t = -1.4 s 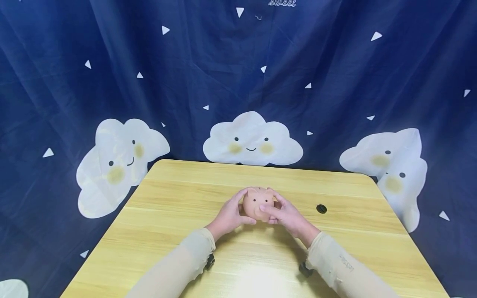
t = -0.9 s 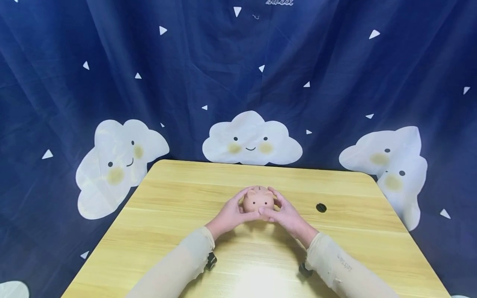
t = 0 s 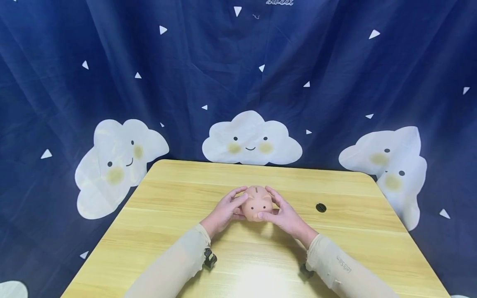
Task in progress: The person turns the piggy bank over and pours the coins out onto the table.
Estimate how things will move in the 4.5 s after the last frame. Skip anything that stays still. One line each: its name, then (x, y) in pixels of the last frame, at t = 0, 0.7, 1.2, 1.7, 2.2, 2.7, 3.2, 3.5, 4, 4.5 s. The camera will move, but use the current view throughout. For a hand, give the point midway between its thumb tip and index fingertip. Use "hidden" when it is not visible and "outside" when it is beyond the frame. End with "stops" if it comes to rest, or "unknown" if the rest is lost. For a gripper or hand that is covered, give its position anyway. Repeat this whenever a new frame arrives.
right hand: (261, 201) (266, 194) (266, 196) (267, 196) (267, 196) (267, 196) (267, 197) (267, 189) (269, 190) (268, 194)

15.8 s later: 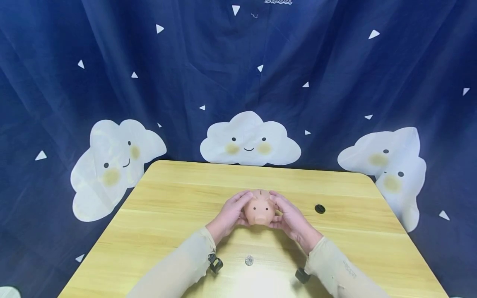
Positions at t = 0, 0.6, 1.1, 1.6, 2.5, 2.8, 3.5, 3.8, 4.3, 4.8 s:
pink piggy bank: (260, 208) (258, 208) (258, 208) (258, 208) (259, 208) (260, 209) (259, 207) (260, 196) (261, 211) (259, 212)

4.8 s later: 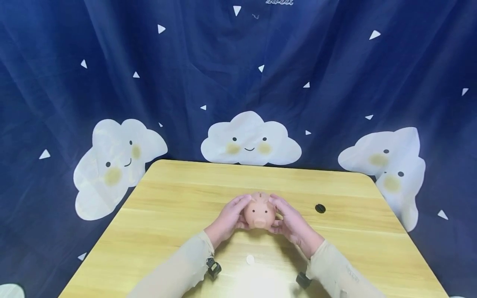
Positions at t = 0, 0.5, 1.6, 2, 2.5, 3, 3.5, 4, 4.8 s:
pink piggy bank: (259, 211) (262, 208) (266, 189) (262, 211) (262, 211) (261, 211) (261, 211) (261, 206) (259, 201)
left hand: (250, 198) (252, 193) (256, 183) (251, 197) (252, 198) (251, 198) (251, 197) (251, 191) (249, 187)
right hand: (269, 199) (272, 194) (277, 185) (272, 199) (272, 199) (271, 199) (271, 199) (271, 193) (269, 189)

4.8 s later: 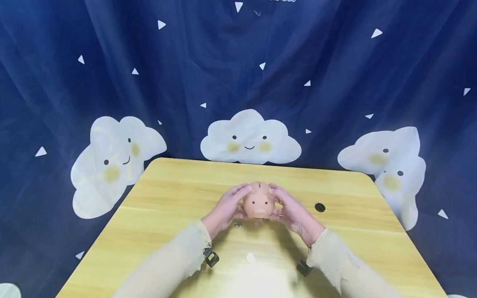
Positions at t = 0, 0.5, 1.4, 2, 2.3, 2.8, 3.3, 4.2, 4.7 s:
pink piggy bank: (259, 200) (260, 198) (261, 209) (261, 211) (260, 209) (259, 210) (264, 184) (259, 214) (258, 216)
left hand: (249, 186) (250, 184) (249, 197) (252, 196) (251, 197) (248, 197) (250, 179) (249, 200) (250, 201)

